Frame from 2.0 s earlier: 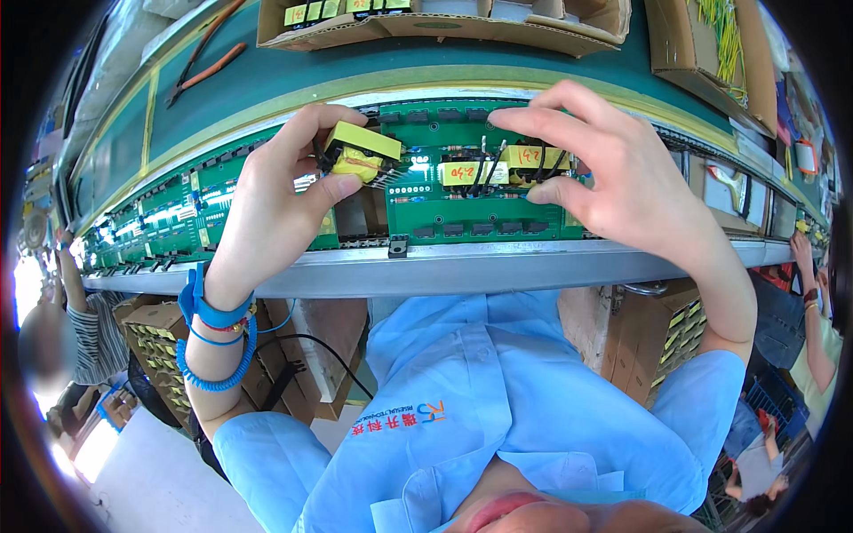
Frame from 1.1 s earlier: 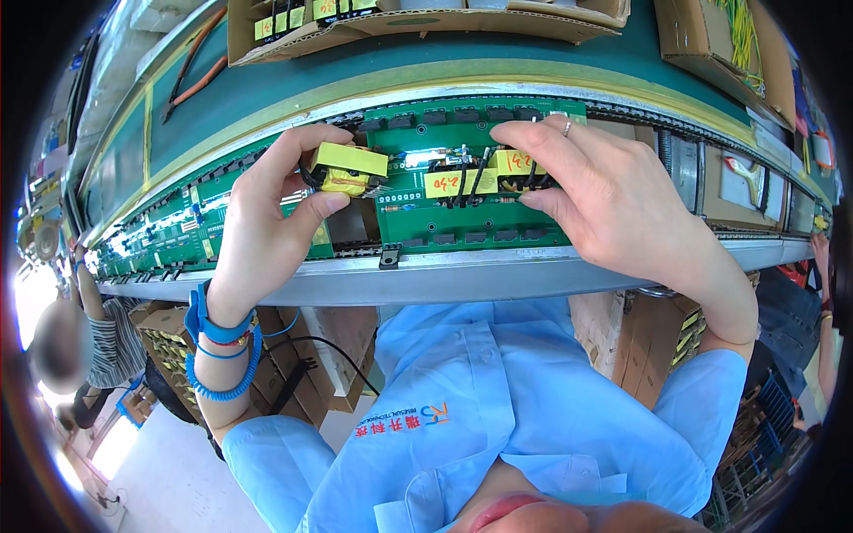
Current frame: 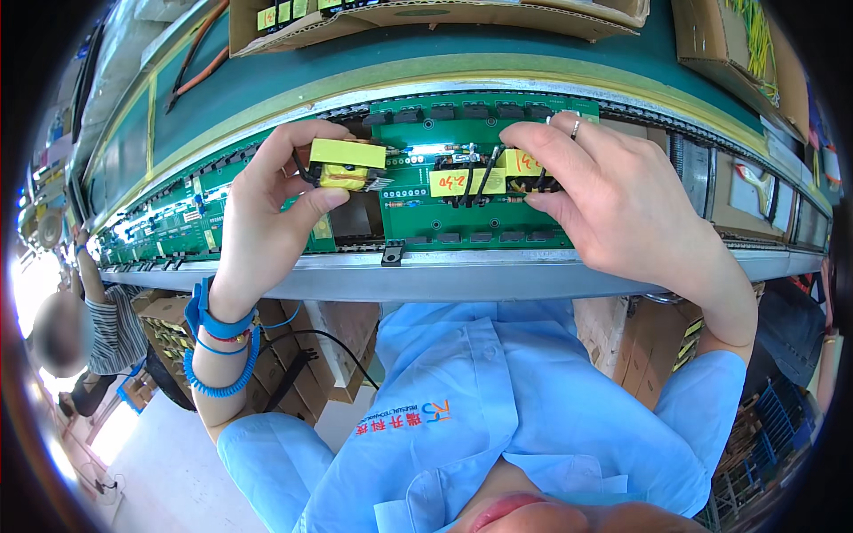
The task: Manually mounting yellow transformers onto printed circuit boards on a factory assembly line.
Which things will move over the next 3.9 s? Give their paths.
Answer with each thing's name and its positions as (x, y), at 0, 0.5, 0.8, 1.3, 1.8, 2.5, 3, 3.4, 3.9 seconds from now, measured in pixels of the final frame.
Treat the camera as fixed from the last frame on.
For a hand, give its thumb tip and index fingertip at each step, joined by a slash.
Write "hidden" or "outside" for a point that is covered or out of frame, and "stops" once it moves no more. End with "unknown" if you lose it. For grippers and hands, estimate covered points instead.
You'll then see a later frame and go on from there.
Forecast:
yellow transformer: (346, 164) (359, 172) (400, 177) (397, 176) (401, 179) (383, 202) (387, 208) (389, 208) (396, 201)
left hand: (343, 194)/(341, 134) (340, 201)/(352, 138) (365, 200)/(402, 140) (341, 205)/(394, 140) (368, 204)/(396, 143) (356, 222)/(402, 192) (350, 231)/(395, 200) (355, 237)/(403, 197) (363, 226)/(412, 191)
right hand: (550, 201)/(519, 143) (548, 201)/(517, 143) (538, 196)/(526, 145) (539, 197)/(529, 140) (549, 201)/(519, 141) (545, 199)/(515, 161) (550, 203)/(516, 166) (533, 204)/(515, 163) (539, 196)/(513, 160)

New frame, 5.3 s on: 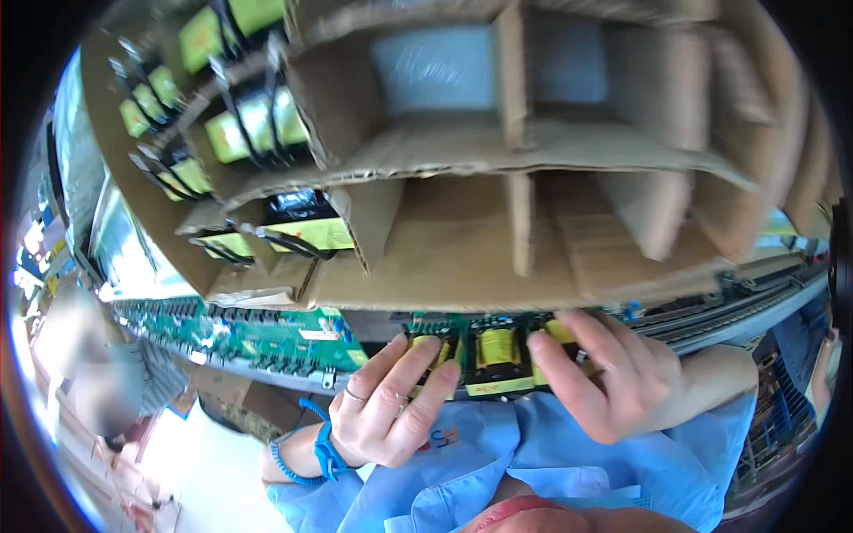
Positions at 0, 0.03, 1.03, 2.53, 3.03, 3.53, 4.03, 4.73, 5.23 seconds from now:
yellow transformer: (432, 357) (436, 348) (460, 307) (360, 497) (360, 498) (345, 487) (351, 444) (380, 331) (419, 343)
orange-handled cutting pliers: (154, 204) (154, 204) (154, 204) (478, 470) (492, 491) (451, 501) (167, 178) (170, 203) (170, 203)
left hand: (428, 387)/(450, 370) (424, 379)/(449, 358) (451, 318)/(460, 291) (382, 480)/(374, 529) (389, 485)/(367, 528) (373, 473)/(360, 522) (365, 431)/(350, 475) (394, 348)/(366, 308) (402, 354)/(407, 334)
right hand: (566, 362)/(546, 341) (566, 357)/(544, 331) (132, 147)/(106, 119) (477, 492)/(427, 482) (473, 472)/(438, 523) (461, 483)/outside (191, 215)/(154, 177) (587, 356)/(572, 380) (594, 339)/(556, 336)

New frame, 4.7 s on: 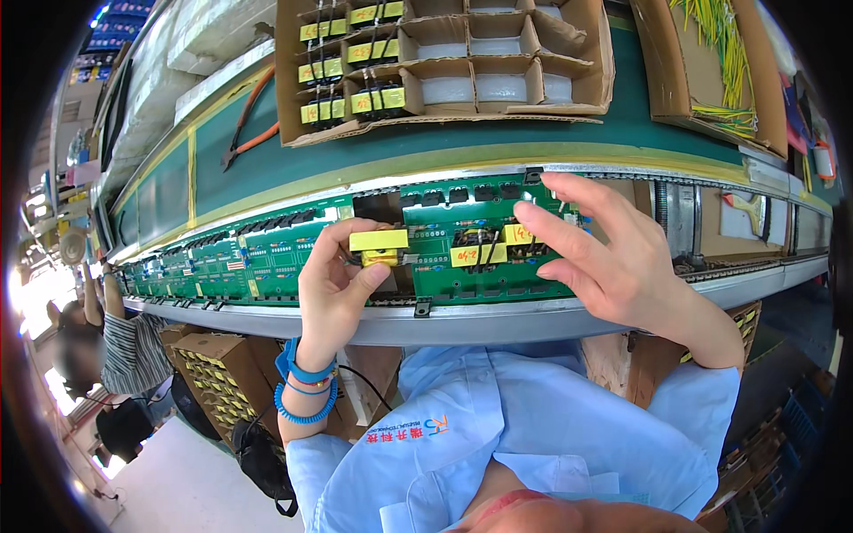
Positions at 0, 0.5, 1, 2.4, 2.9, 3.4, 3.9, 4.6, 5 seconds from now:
yellow transformer: (378, 248) (408, 258) (423, 255) (433, 247) (433, 250) hidden hidden hidden hidden
yellow transformer: (528, 236) (528, 236) (528, 236) (530, 227) (523, 235) (529, 227) (530, 225) (547, 239) (541, 244)
green printed circuit board: (496, 243) (496, 243) (496, 243) (496, 243) (478, 247) (491, 240) stops
left hand: (386, 270)/(373, 223) (392, 278)/(401, 235) (409, 284)/(436, 242) (404, 265)/(441, 228) (426, 274)/(446, 233) (444, 256)/(442, 228) (451, 261)/(440, 229) (459, 260)/(442, 230) (464, 256)/(442, 232)
right hand: (551, 264)/(522, 212) (556, 256)/(517, 231) (549, 272)/(519, 238) (558, 240)/(519, 207) (536, 248)/(507, 212) (544, 238)/(521, 216) (554, 242)/(514, 209) (572, 254)/(537, 225) (556, 251)/(526, 233)

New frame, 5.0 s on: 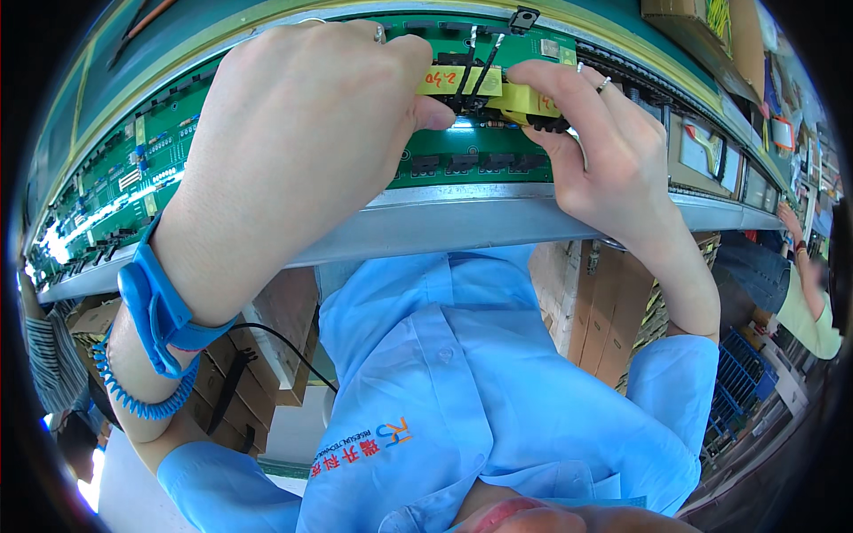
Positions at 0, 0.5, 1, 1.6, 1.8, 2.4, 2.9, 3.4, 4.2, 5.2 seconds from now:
yellow transformer: hidden hidden hidden hidden hidden hidden (340, 113) (371, 97) (520, 96) (520, 96)
yellow transformer: (530, 101) (530, 108) (523, 141) (518, 155) (513, 142) (505, 119) (510, 120) (501, 112) (637, 118) (637, 118)
left hand: (417, 113)/(387, 76) (411, 118)/(384, 79) (417, 149)/(438, 64) (418, 163)/(429, 77) (414, 165)/(434, 68) (416, 139)/(449, 83) (378, 147)/(390, 85) (382, 141)/(406, 83) (490, 135)/(529, 87) (470, 146)/(507, 91)
right hand: (542, 121)/(518, 77) (538, 123)/(505, 78) (509, 158)/(514, 87) (514, 149)/(499, 97) (511, 148)/(496, 94) (506, 136)/(490, 84) (469, 148)/(479, 84) (498, 143)/(514, 56) (715, 0)/(713, 5) (669, 102)/(682, 100)

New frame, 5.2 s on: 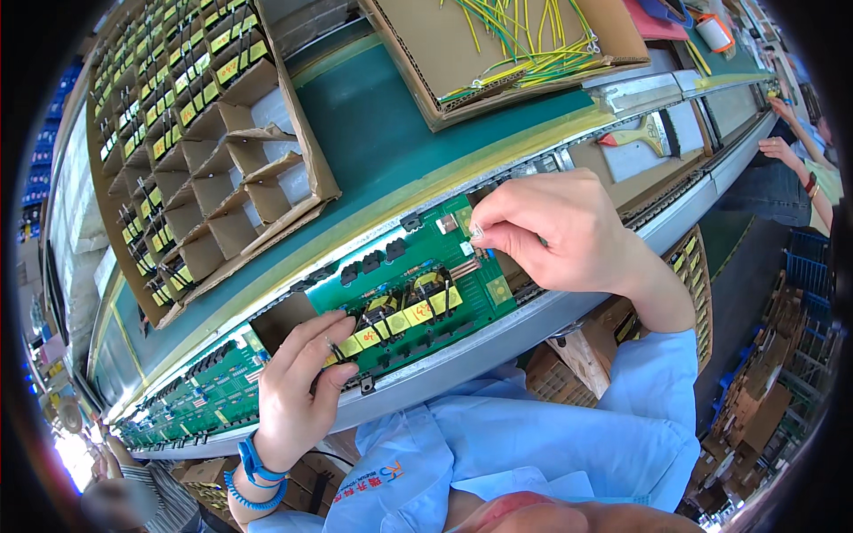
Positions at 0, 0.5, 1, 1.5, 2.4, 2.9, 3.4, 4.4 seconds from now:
yellow transformer: (341, 348) (341, 348) (407, 307) (441, 333) hidden hidden hidden hidden
yellow transformer: (433, 301) (433, 301) (512, 245) (674, 159) stops
green printed circuit board: (404, 296) (404, 296) (471, 252) (654, 157) stops
green printed circuit board: (224, 386) (224, 386) (224, 386) (224, 386) (343, 334) (358, 320) stops
left hand: (349, 367)/(347, 326) (349, 367)/(347, 327) (419, 336)/(416, 247) (389, 366)/(364, 322) (289, 331)/(269, 303) (222, 97)/(199, 84) (205, 94)/(211, 74) (205, 520)/(161, 433)
right hand: (482, 232)/(487, 225) (477, 245)/(486, 237) (477, 392)/(446, 384) (534, 307)/(491, 280) (387, 106)/(369, 92) (271, 46)/(262, 33) (280, 47)/(254, 40) (420, 282)/(385, 245)

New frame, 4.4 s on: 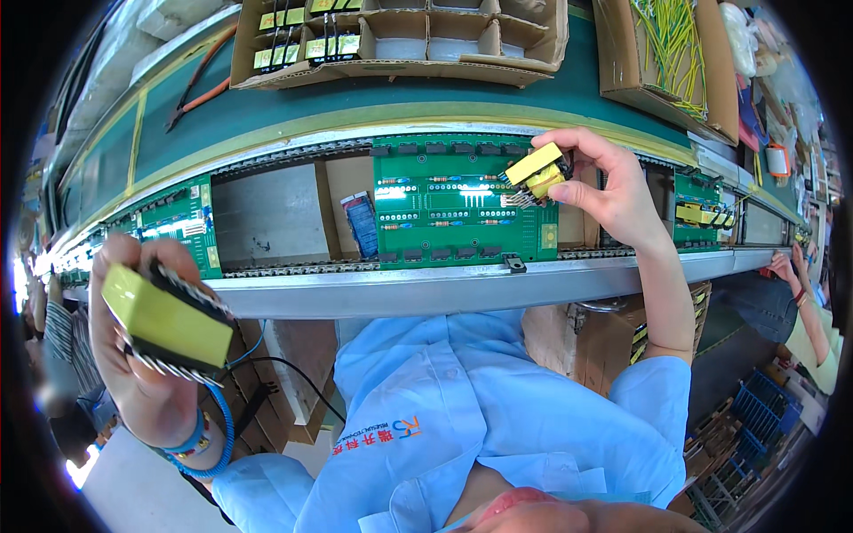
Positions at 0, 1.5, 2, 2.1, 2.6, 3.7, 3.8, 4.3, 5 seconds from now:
yellow transformer: (171, 324) (408, 205) (411, 205) (413, 205) (411, 208) (423, 198) (428, 198) (469, 198) (447, 204)
yellow transformer: (537, 173) (501, 194) (500, 197) (499, 197) (494, 202) hidden hidden (505, 205) (492, 207)
left hand: (147, 370)/(142, 214) (409, 230)/(398, 179) (415, 234)/(403, 181) (419, 235)/(407, 181) (411, 237)/(405, 182) (401, 222)/(415, 176) (405, 222)/(423, 176) (437, 222)/(466, 175) (423, 230)/(461, 183)
right hand: (547, 193)/(537, 147) (535, 219)/(508, 175) (537, 217)/(507, 174) (539, 218)/(504, 178) (530, 224)/(499, 185) (508, 228)/(484, 186) (507, 227)/(485, 183) (523, 223)/(505, 178) (501, 222)/(490, 175)

